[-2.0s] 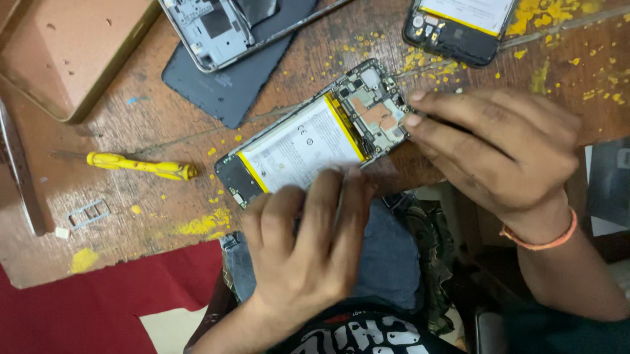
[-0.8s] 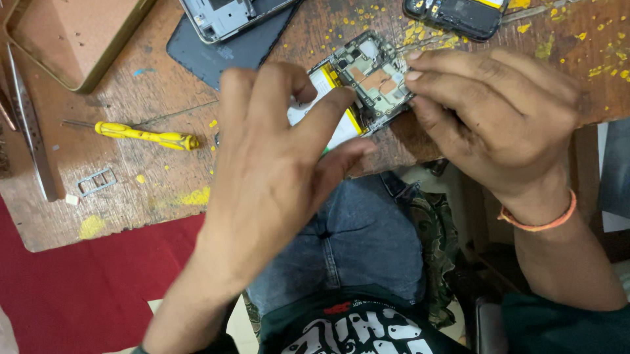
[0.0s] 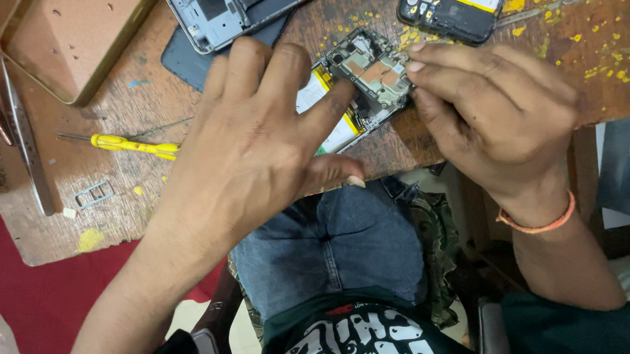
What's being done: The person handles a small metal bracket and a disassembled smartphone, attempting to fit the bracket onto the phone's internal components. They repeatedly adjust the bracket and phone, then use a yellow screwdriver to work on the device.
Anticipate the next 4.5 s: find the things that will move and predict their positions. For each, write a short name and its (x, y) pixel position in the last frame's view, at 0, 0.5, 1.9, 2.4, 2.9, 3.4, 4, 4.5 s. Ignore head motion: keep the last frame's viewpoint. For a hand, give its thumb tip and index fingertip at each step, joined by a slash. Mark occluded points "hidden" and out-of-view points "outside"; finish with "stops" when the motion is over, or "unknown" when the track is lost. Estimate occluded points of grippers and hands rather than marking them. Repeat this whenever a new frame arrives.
disassembled smartphone with yellow-edged battery: (317, 106) (317, 108) (319, 101) (322, 98) (338, 109) (313, 108) (315, 104) (322, 104)
left hand: (355, 183)/(344, 86) (353, 186)/(347, 88) (341, 184)/(351, 96) (357, 181)/(358, 93) (372, 158)/(378, 93) (385, 139)/(381, 86) (375, 147)/(373, 85) (388, 121)/(377, 81)
right hand: (422, 76)/(426, 76) (426, 80)/(429, 78) (422, 87)/(413, 87) (418, 96)/(410, 87) (416, 102)/(407, 94) (426, 101)/(424, 90) (415, 105)/(420, 94) (415, 103)/(427, 93)

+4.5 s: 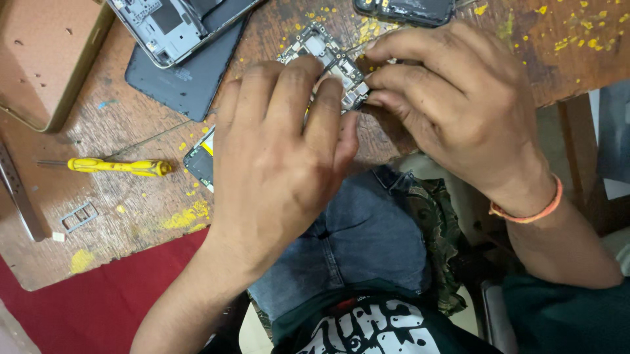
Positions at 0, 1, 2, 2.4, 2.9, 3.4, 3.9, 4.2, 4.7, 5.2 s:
disassembled smartphone with yellow-edged battery: (280, 108) (302, 100) (315, 101) (306, 99) (311, 123) (313, 114) (318, 111) (319, 113) (316, 118) (311, 129)
phone circuit board with metal and copper shields: (330, 69) (346, 61) (358, 62) (345, 67) (349, 79) (348, 63) (352, 62) (354, 66) (354, 70) (348, 81)
left hand: (350, 116)/(330, 78) (364, 105)/(346, 74) (374, 108)/(362, 77) (309, 130)/(344, 72) (294, 103)/(323, 44) (300, 66)/outside (314, 73)/outside (314, 82)/outside (305, 84)/outside (272, 90)/outside
right hand: (379, 94)/(388, 82) (385, 113)/(389, 93) (391, 115)/(405, 100) (384, 111)/(395, 101) (397, 117)/(409, 96) (397, 103)/(392, 66) (397, 98)/(391, 66) (398, 106)/(395, 68) (399, 113)/(391, 67) (401, 121)/(388, 76)

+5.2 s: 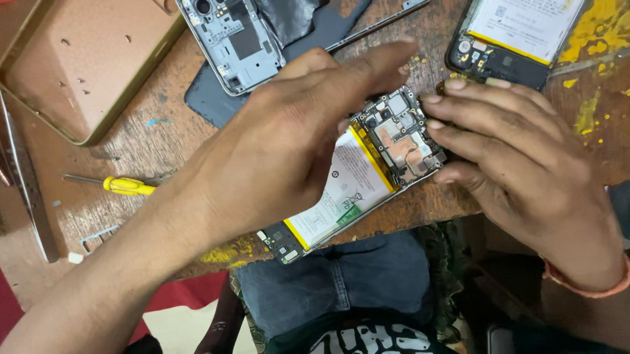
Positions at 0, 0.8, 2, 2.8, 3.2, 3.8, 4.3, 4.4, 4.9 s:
left hand: (320, 131)/(405, 44) (328, 145)/(407, 67) (346, 132)/(392, 67) (379, 160)/(421, 107) (397, 227)/(422, 148) (402, 248)/(426, 154) (407, 253)/(425, 155) (406, 251)/(421, 155) (406, 255)/(425, 136)
right hand: (437, 179)/(436, 135) (430, 187)/(439, 142) (426, 183)/(436, 145) (429, 188)/(441, 146) (430, 181)/(450, 151) (427, 193)/(452, 152) (424, 202)/(443, 155) (426, 206)/(444, 158) (425, 213)/(440, 162)

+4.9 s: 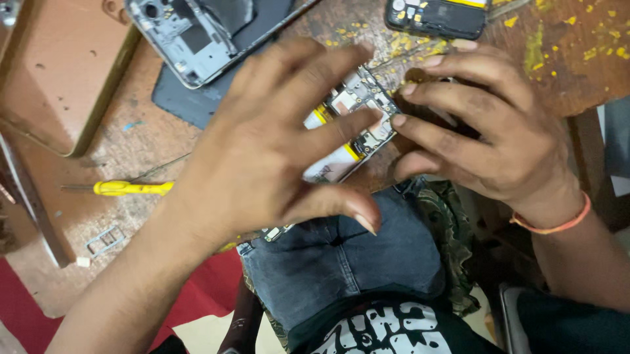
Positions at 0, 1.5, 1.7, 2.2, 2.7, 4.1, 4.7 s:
disassembled smartphone with yellow-edged battery: (325, 152) (309, 169) (309, 169) (309, 169) (309, 169) (309, 169) (321, 168)
phone circuit board with metal and copper shields: (360, 110) (357, 128) stops
small black camera module: hidden hidden (435, 104) (449, 98) (437, 95) (347, 75) (358, 90)
left hand: (373, 219)/(366, 99) (148, 48)/(139, 47) (87, 47)/(93, 81) (173, 56)/(161, 68) (206, 64)/(217, 52) (238, 63)/(250, 47) (311, 123)/(343, 70)
right hand: (397, 179)/(399, 125) (404, 177)/(410, 121) (473, 155)/(464, 89) (442, 133)/(466, 87) (434, 115)/(457, 103) (354, 94)/(361, 71) (396, 112)/(377, 98)

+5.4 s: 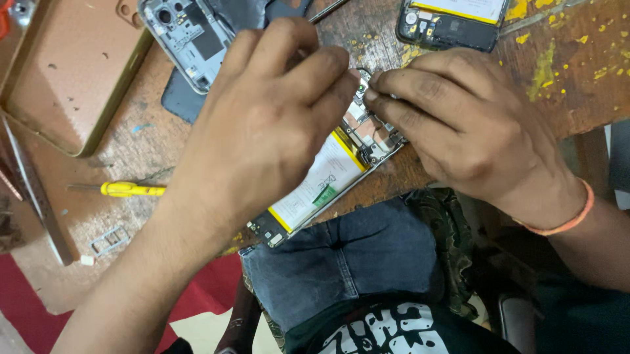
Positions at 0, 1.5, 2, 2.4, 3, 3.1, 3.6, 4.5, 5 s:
small black camera module: (362, 88) (361, 98) stops
left hand: (329, 116)/(347, 78) (308, 111)/(347, 73) (318, 113)/(356, 75) (283, 143)/(324, 102) (291, 160)/(335, 114) (299, 170)/(338, 126) (318, 172)/(348, 123) (327, 179)/(360, 136) (338, 182)/(344, 150)
right hand: (402, 120)/(379, 98) (391, 127)/(380, 108) (393, 126)/(377, 108) (388, 144)/(374, 131) (393, 144)/(372, 130) (397, 145)/(370, 128) (398, 141)/(365, 121) (397, 142)/(381, 126) (396, 142)/(385, 127)

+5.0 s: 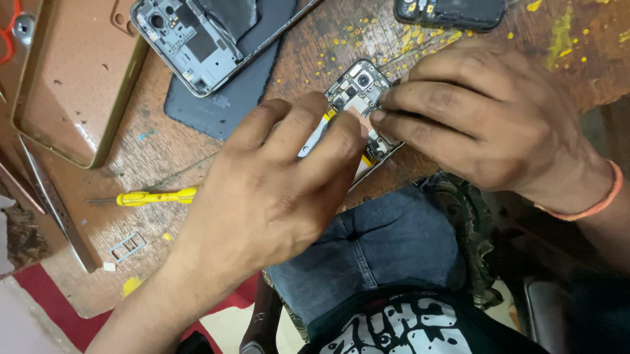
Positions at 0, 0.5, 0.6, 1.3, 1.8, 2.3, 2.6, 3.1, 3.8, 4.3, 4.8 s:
disassembled smartphone with yellow-edged battery: (332, 148) (333, 145) (333, 146) (331, 150) (336, 150) (336, 150) (337, 150) (340, 150) (337, 152) (346, 154) (347, 149)
left hand: (341, 175)/(345, 140) (342, 170)/(351, 130) (343, 170)/(352, 130) (344, 185)/(360, 149) (340, 190)/(375, 139) (341, 186)/(370, 138) (349, 181)/(371, 141) (346, 182)/(376, 138) (355, 183)/(365, 145) (354, 189)/(382, 142) (367, 179)/(378, 145)
right hand: (403, 126)/(390, 110) (407, 128)/(389, 110) (407, 130)/(390, 111) (405, 130)/(392, 113) (409, 130)/(396, 113) (411, 129)/(400, 114) (408, 128)/(399, 114) (411, 128)/(402, 115) (412, 129)/(406, 117) (417, 131)/(407, 116) (423, 132)/(412, 114)

